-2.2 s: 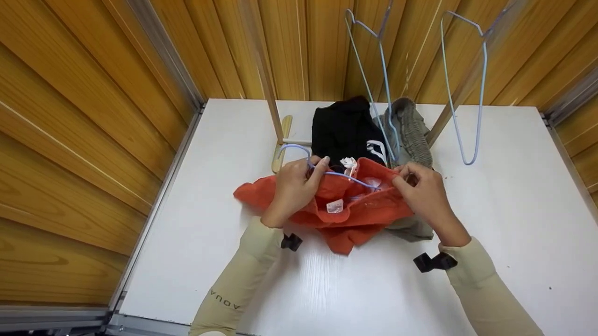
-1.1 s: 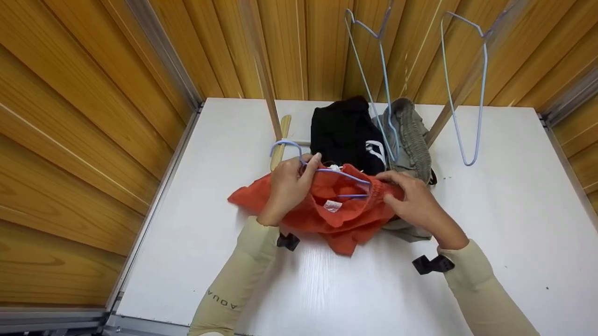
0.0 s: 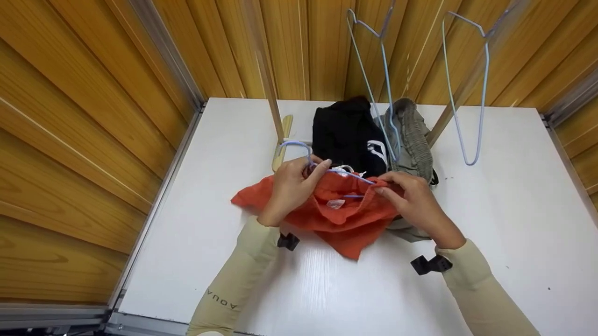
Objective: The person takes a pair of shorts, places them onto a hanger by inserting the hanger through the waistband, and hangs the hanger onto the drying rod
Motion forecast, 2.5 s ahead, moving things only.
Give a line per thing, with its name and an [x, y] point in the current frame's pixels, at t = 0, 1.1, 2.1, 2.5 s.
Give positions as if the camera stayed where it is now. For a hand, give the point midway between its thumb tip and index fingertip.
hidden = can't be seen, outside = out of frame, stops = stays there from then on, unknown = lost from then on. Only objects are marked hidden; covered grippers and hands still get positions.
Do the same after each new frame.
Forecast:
orange-red shorts: [333, 216] [343, 206] [345, 202] [345, 201]
blue wire hanger: [315, 166] [344, 154] [357, 149] [358, 147]
left hand: [332, 168] [311, 161] [294, 160] [296, 154]
right hand: [381, 190] [410, 183] [421, 184] [419, 185]

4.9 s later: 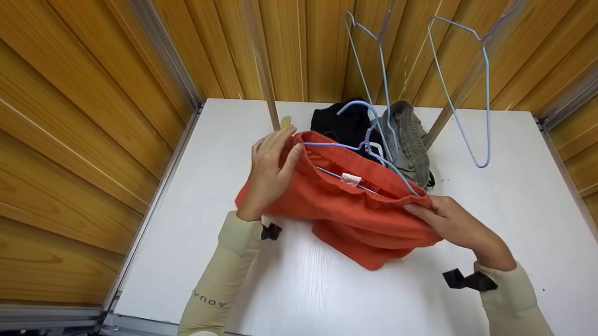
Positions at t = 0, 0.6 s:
blue wire hanger: [363, 150] [371, 134]

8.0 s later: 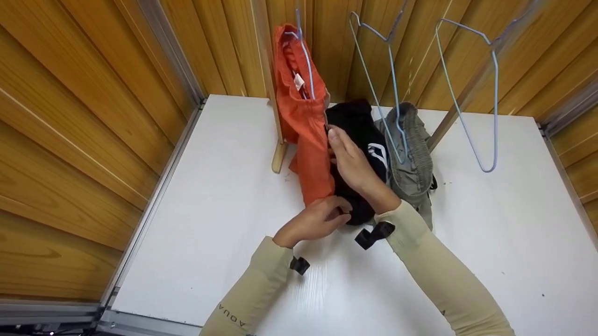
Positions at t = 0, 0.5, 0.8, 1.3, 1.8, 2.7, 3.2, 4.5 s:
black shorts: [359, 149] [359, 149] [359, 149] [359, 149] [359, 149] [359, 149] [350, 158] [352, 160]
left hand: [354, 217] [361, 211] [361, 207] [359, 200] [360, 199] [357, 189] [356, 181] [358, 182]
right hand: [334, 131] [361, 142] [372, 149] [371, 162] [366, 172] [365, 170] [361, 172] [378, 178]

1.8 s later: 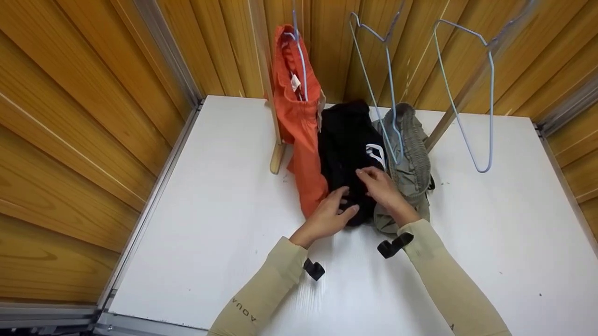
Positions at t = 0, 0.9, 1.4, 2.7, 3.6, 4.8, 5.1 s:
left hand: [358, 199] [355, 190] [354, 182] [356, 182] [367, 188] [351, 174] [348, 174]
right hand: [363, 173] [363, 171] [359, 173] [376, 179] [370, 179] [375, 184] [377, 184]

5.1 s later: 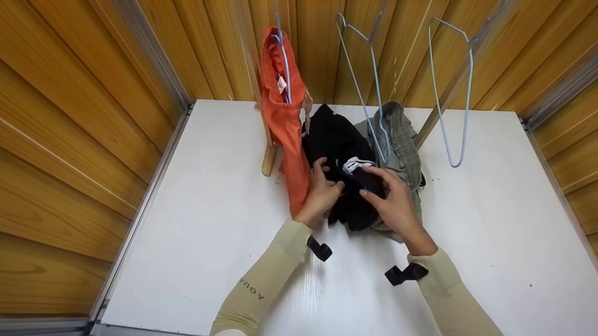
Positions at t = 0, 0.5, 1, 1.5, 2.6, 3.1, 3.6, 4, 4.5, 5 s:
black shorts: [344, 166] [347, 170] [352, 174] [356, 177] [361, 180] [362, 180] [361, 182] stops
right hand: [368, 183] [384, 175] [397, 171] [410, 168] [426, 171] [429, 173] [425, 177] [415, 185] [416, 191] [420, 162]

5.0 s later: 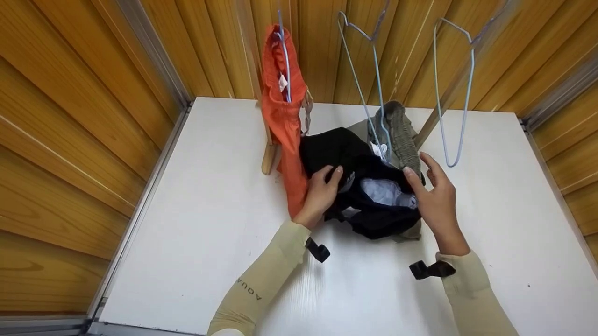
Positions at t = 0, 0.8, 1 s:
right hand: [420, 163] [400, 126] [396, 122]

